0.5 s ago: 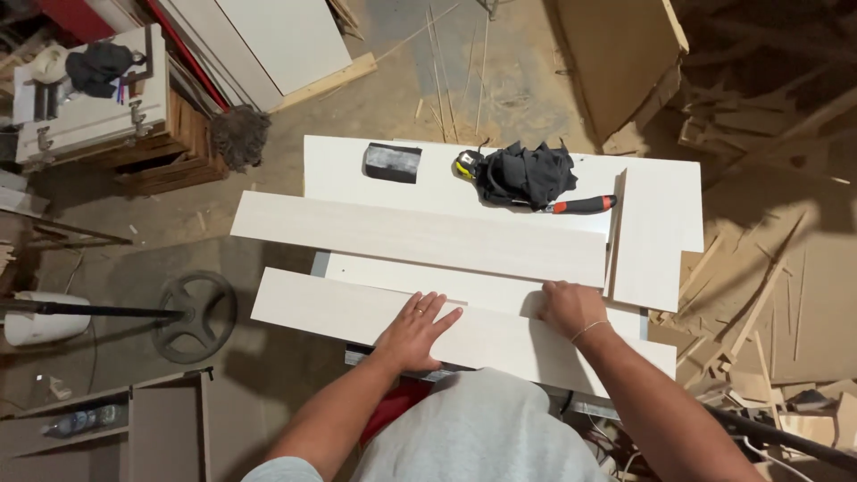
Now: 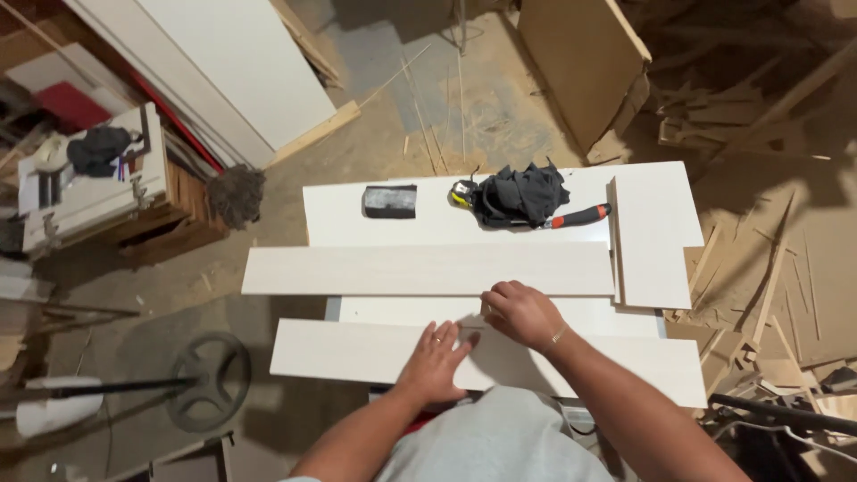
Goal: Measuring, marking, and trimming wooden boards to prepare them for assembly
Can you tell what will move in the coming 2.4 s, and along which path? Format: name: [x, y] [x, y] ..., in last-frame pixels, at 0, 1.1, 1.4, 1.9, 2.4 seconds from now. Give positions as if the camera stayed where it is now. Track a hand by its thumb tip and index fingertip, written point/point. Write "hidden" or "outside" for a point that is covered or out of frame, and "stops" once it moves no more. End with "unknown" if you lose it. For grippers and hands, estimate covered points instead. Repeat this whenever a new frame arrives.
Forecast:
dark sandpaper sheet: [390, 201] [405, 207] [437, 323] [433, 339] [432, 350]
small wooden block: hidden [486, 414] [487, 366] [487, 320] [477, 330]
left hand: [467, 395]/[476, 336] [392, 195]/[395, 200] [451, 289]/[450, 291] [461, 317]/[455, 312] [441, 351]/[466, 323]
right hand: [492, 316]/[488, 302] [500, 389]/[480, 387] [496, 337]/[477, 340] [469, 337]/[478, 327] [465, 359]/[482, 340]

